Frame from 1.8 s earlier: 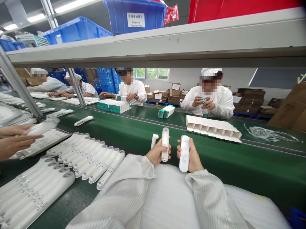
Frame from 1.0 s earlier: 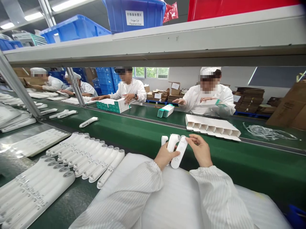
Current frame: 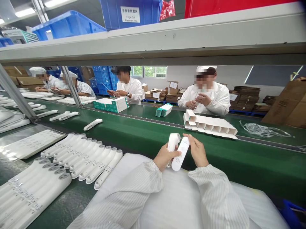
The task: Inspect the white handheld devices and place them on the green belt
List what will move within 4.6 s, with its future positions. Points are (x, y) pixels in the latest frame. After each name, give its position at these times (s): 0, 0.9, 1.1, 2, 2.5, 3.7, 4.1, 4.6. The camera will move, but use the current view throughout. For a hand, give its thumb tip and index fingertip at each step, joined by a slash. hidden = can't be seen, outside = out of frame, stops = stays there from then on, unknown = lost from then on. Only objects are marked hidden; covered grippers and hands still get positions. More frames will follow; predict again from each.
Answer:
white handheld device: (180, 153) (205, 147) (208, 148) (262, 167) stops
white handheld device: (173, 144) (171, 151) (171, 150) (214, 141) (208, 140) hidden (199, 152) (199, 152)
white handheld device: (193, 154) (193, 154) (193, 154) (186, 147) (183, 144) (175, 138) (178, 144) (181, 147)
white handheld device: (93, 124) (93, 124) (93, 124) (93, 124) (93, 124) (93, 124) (93, 124) (136, 133)
left hand: (181, 153)/(177, 149) (167, 137)/(181, 143) (167, 137)/(179, 141) unknown
right hand: (190, 135)/(183, 135) (205, 149)/(204, 144) (196, 141)/(195, 139) (202, 137)/(189, 130) (200, 136)/(193, 132) (181, 137)/(180, 136) (182, 140)/(176, 139) (184, 143)/(175, 141)

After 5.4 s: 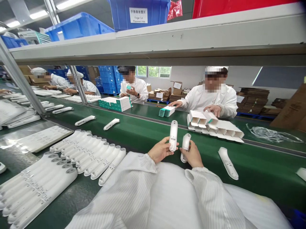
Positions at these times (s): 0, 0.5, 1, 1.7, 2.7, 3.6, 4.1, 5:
white handheld device: (185, 146) (189, 145) (296, 175) stops
white handheld device: (173, 135) (179, 138) (179, 139) (184, 144) (186, 149) (259, 172) stops
white handheld device: (111, 124) (111, 124) (111, 124) (111, 124) (111, 124) (144, 132) (165, 133) (180, 140)
left hand: (173, 144)/(174, 139) (178, 150)/(179, 138) (179, 152)/(180, 139) (180, 147)/(175, 136) (175, 148)/(176, 147) (146, 138)/(148, 137) (168, 146)/(169, 138) (177, 151)/(180, 141)
right hand: (181, 148)/(188, 141) (187, 147)/(190, 140) (185, 140)/(182, 141) (186, 140)/(181, 139) (185, 151)/(188, 144) (176, 150)/(175, 149) (177, 146)/(176, 143) (183, 144)/(180, 138)

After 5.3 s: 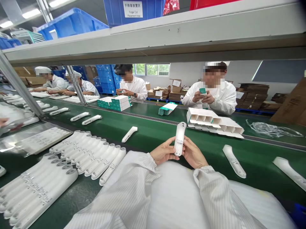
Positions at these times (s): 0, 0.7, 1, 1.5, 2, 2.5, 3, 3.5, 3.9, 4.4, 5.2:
white handheld device: (180, 139) (183, 143) (183, 143) (184, 146) (186, 147) (209, 155) stops
white handheld device: (129, 134) (129, 134) (144, 133) (167, 136) (176, 139) (181, 140) (184, 145) (184, 145) (184, 148) (184, 147) (198, 156)
left hand: (178, 150)/(180, 138) (170, 140)/(168, 132) (144, 139)/(142, 135) (165, 137)/(168, 137) (174, 142)/(177, 139) (183, 155)/(178, 136) (171, 139)/(170, 137) (172, 142)/(171, 140) (172, 144)/(173, 143) (172, 147)/(175, 145) (169, 148)/(169, 140)
right hand: (184, 140)/(182, 136) (186, 138)/(180, 136) (186, 139)/(180, 136) (179, 143)/(184, 139) (182, 148)/(184, 142) (183, 138)/(181, 139) (187, 138)/(181, 135) (186, 139)/(180, 136) (179, 144)/(183, 140) (188, 151)/(185, 143) (172, 154)/(168, 151)

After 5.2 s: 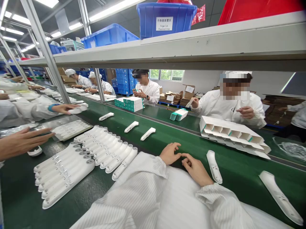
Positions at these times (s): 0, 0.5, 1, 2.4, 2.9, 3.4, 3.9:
white handheld device: (148, 134) (157, 134) (186, 137) (199, 148) (200, 153) stops
white handheld device: (131, 127) (131, 127) (131, 127) (131, 127) (131, 127) (175, 141) (196, 143)
left hand: (180, 155)/(181, 146) (155, 140)/(155, 139) (177, 145)/(180, 141) (193, 163)/(194, 148) (176, 144)/(177, 140) (166, 143)/(168, 139) (186, 153)/(187, 145)
right hand: (183, 161)/(179, 157) (183, 161)/(179, 161) (186, 155)/(183, 154) (200, 147)/(196, 148) (201, 148)/(194, 144) (199, 148)/(192, 146) (195, 156)/(200, 149)

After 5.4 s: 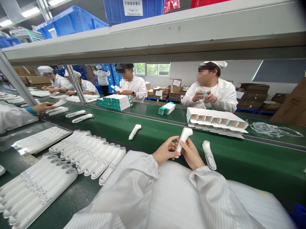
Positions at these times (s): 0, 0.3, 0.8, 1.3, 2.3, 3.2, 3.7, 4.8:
white handheld device: (184, 140) (184, 143) (184, 144) (186, 145) (222, 158) stops
white handheld device: (135, 132) (135, 132) (146, 131) (166, 132) (182, 141) (183, 146) (185, 147) (205, 158)
left hand: (182, 155)/(179, 138) (170, 141)/(170, 135) (147, 140)/(150, 138) (165, 140)/(166, 134) (181, 149)/(176, 137) (174, 148)/(174, 146) (174, 148)/(175, 147) (174, 151)/(176, 151)
right hand: (181, 141)/(181, 139) (187, 137)/(180, 136) (187, 138)/(180, 136) (182, 145)/(188, 139) (184, 138)/(180, 137) (180, 142)/(184, 139) (185, 148)/(184, 141) (173, 156)/(170, 157)

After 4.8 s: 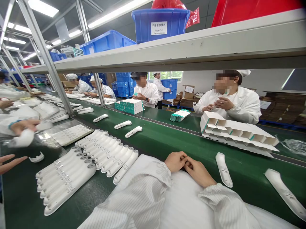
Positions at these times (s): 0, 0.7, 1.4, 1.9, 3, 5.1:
white handheld device: (133, 132) (133, 132) (148, 134) (173, 140) (220, 148) hidden
left hand: (187, 160)/(189, 160) (187, 160)/(189, 160) (151, 138)/(149, 130) (164, 141)/(167, 144) (194, 158)/(194, 149) (174, 144)/(173, 142)
right hand: (186, 165)/(183, 166) (186, 164)/(184, 167) (184, 163)/(182, 165) (184, 162)/(182, 164) (195, 150)/(191, 147) unknown

